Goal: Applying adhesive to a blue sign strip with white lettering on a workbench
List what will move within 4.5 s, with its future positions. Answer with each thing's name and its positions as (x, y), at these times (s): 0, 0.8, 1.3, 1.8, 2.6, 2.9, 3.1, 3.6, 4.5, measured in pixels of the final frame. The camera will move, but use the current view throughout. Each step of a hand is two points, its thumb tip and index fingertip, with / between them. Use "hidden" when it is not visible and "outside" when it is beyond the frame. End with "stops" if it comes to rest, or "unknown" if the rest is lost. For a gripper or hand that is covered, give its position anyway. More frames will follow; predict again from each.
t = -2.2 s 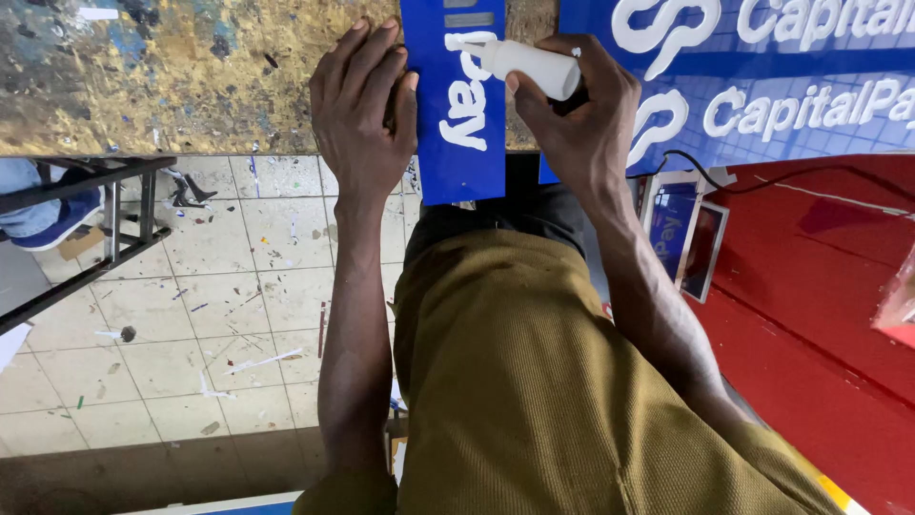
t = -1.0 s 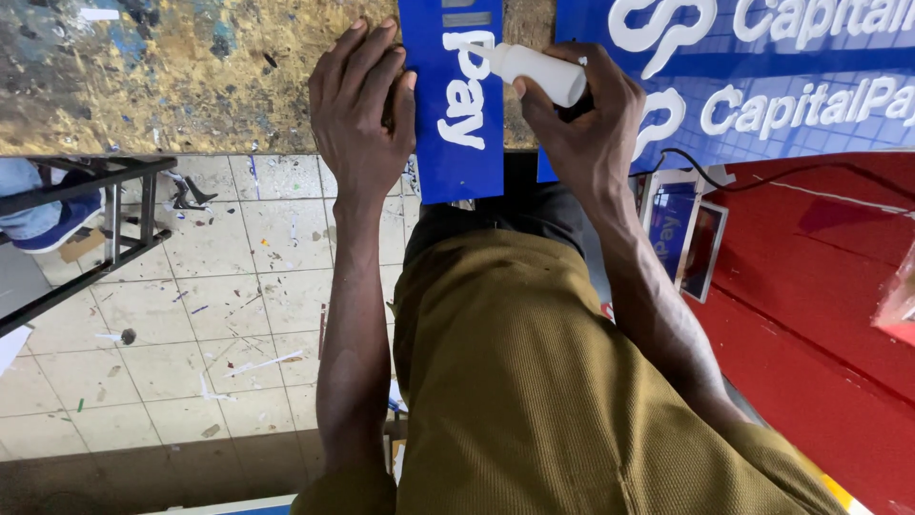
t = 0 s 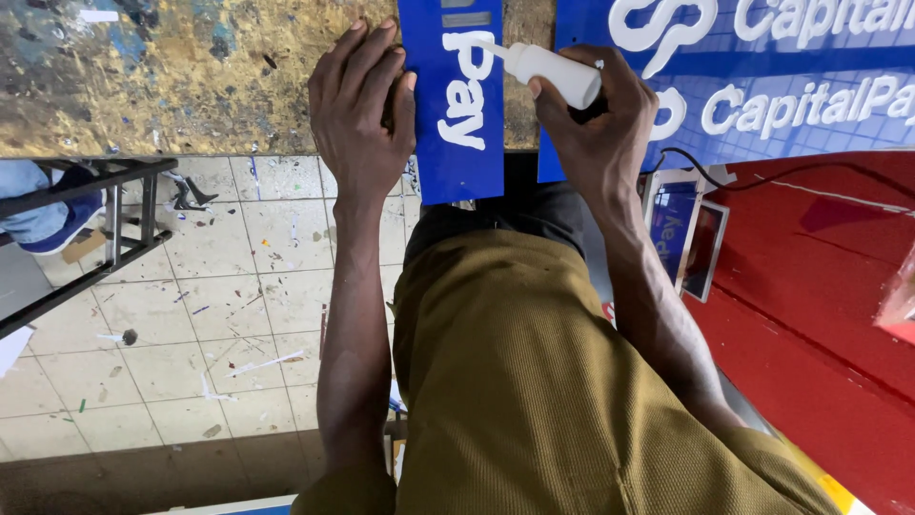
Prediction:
white glue bottle with nozzle: (552, 73) (559, 73) (558, 82) (550, 94) (565, 63) (559, 58) stops
right hand: (535, 80)/(559, 62) (542, 81)/(564, 63) (542, 90)/(565, 72) (534, 100)/(555, 81) (549, 76)/(575, 51) (540, 69)/(568, 46) stops

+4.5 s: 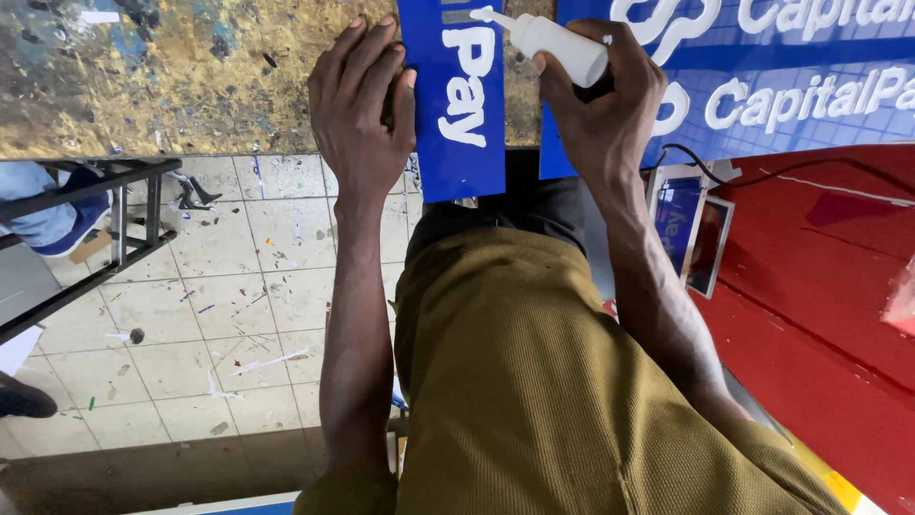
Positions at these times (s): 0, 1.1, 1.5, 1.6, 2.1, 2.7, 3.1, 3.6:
white glue bottle with nozzle: (559, 49) (534, 49) (536, 47) (527, 47) (520, 45) (516, 46) (521, 51) (555, 50)
right hand: (539, 60)/(566, 36) (511, 56)/(541, 43) (516, 55)/(542, 42) (504, 54)/(531, 44) (496, 56)/(530, 40) (493, 57)/(522, 41) (498, 59)/(526, 43) (538, 63)/(560, 43)

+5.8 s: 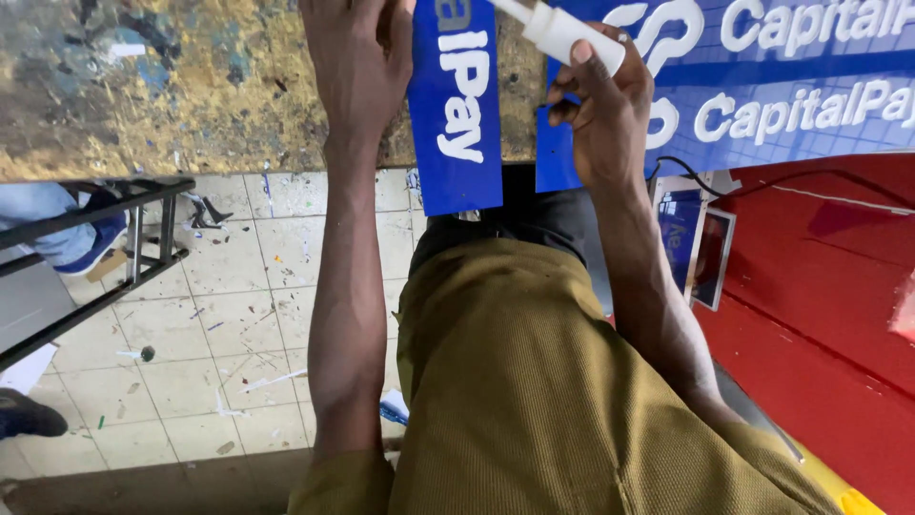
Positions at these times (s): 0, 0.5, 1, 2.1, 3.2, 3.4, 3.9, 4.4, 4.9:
white glue bottle with nozzle: (573, 39) (541, 39) (538, 33) (538, 42) (512, 48) (512, 46) (511, 44) (529, 38) (523, 33)
right hand: (581, 53)/(578, 37) (524, 54)/(548, 28) (520, 50)/(546, 19) (517, 56)/(544, 26) (489, 62)/(516, 34) (489, 60)/(516, 30) (489, 60)/(513, 30) (508, 56)/(535, 27) (502, 50)/(526, 17)

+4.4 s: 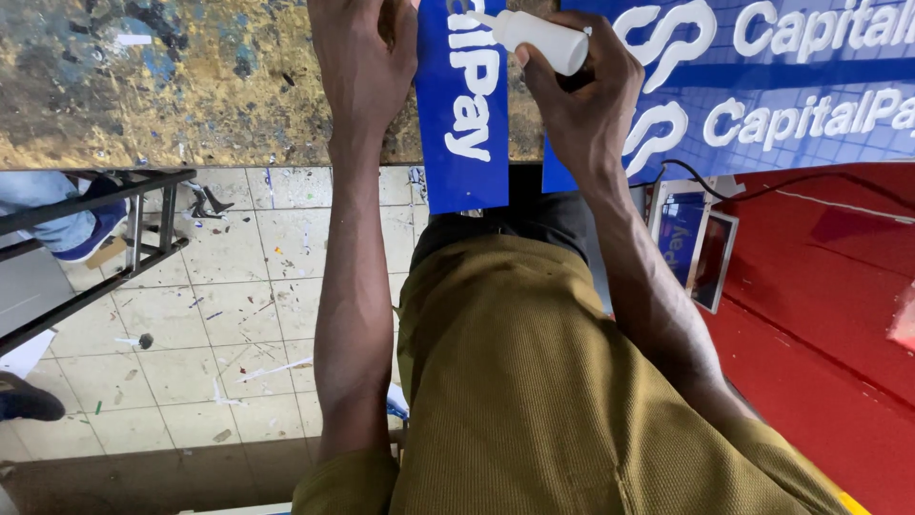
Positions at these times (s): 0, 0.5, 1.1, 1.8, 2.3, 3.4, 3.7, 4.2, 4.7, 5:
white glue bottle with nozzle: (540, 40) (535, 34) (533, 29) (522, 36) (530, 22) (519, 25) (518, 26) (554, 6) (544, 11) (541, 2)
right hand: (519, 58)/(546, 29) (513, 52)/(538, 18) (513, 44)/(539, 19) (499, 46)/(526, 20) (508, 34)/(537, 9) (498, 44)/(526, 15) (498, 46)/(526, 11) (535, 27)/outside (521, 35)/outside (518, 27)/outside

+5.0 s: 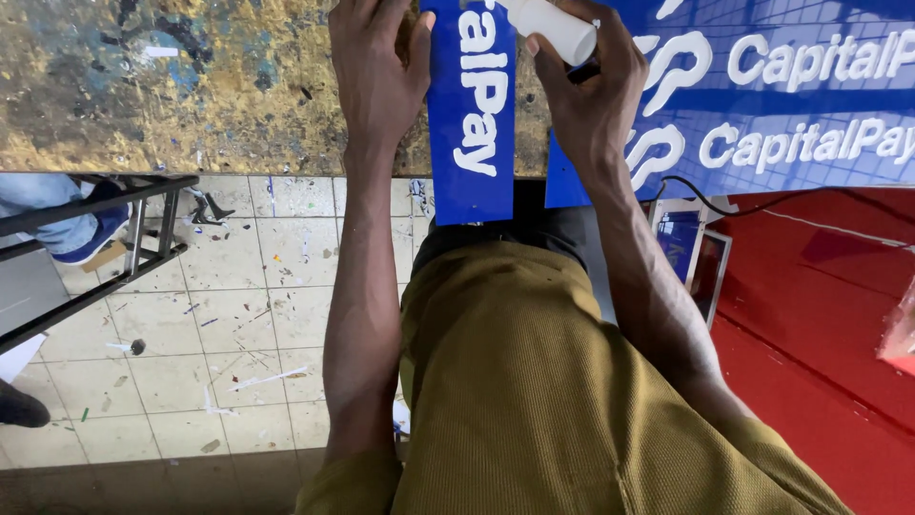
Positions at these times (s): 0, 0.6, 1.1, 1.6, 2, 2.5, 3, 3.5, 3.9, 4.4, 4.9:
white glue bottle with nozzle: (552, 26) (555, 24) (562, 25) (546, 30) (547, 23) (540, 24) (524, 31) (535, 24) (536, 24) (554, 37) (567, 12)
right hand: (529, 49)/(561, 12) (534, 46)/(566, 9) (542, 42)/(573, 13) (526, 48)/(556, 13) (525, 43)/(558, 5) (520, 43)/(548, 7) (503, 49)/(528, 13) (510, 40)/(541, 2) (514, 46)/(543, 5) (533, 53)/(562, 24) (544, 30)/outside

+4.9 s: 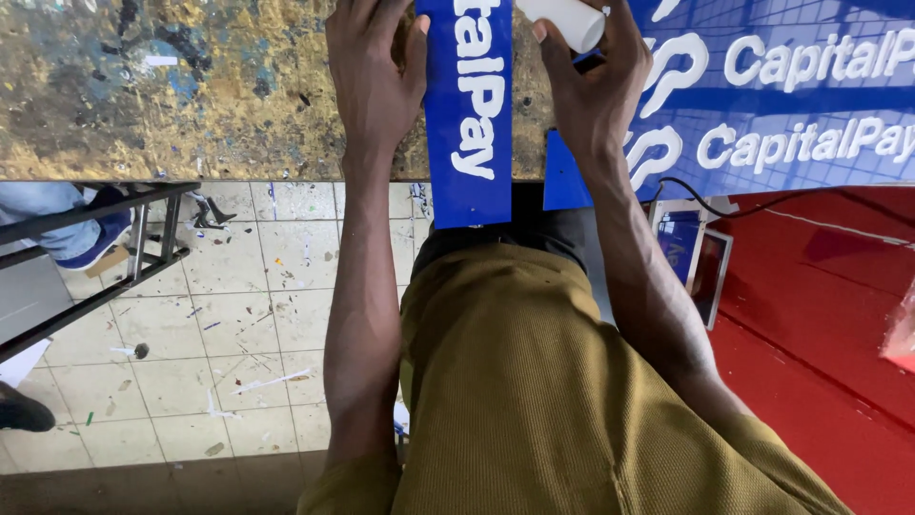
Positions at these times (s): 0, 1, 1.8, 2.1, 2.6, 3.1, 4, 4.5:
white glue bottle with nozzle: (562, 17) (557, 17) (548, 15) (543, 15) (530, 11) (531, 11) (521, 13) (523, 13)
right hand: (540, 35)/outside (535, 37)/(570, 0) (526, 33)/outside (521, 32)/outside (507, 32)/outside (508, 26)/outside (496, 33)/outside (498, 33)/outside

